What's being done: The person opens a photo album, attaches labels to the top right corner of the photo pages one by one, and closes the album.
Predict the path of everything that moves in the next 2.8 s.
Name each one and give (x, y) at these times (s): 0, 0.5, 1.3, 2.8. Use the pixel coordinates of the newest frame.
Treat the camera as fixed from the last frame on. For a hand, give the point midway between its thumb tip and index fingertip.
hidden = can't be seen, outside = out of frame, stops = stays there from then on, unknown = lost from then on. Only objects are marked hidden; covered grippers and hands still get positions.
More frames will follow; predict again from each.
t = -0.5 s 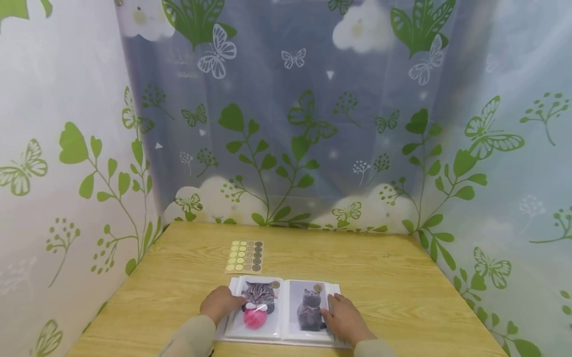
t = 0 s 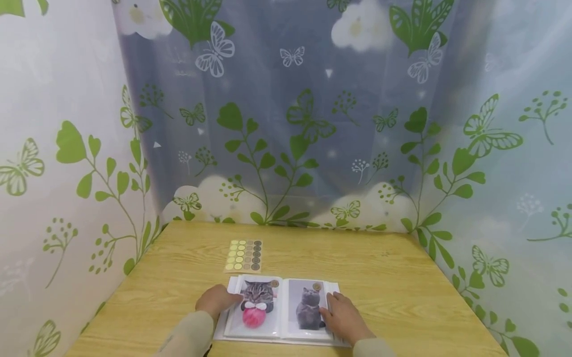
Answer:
left hand: (237, 293) (234, 288) (241, 274) unknown

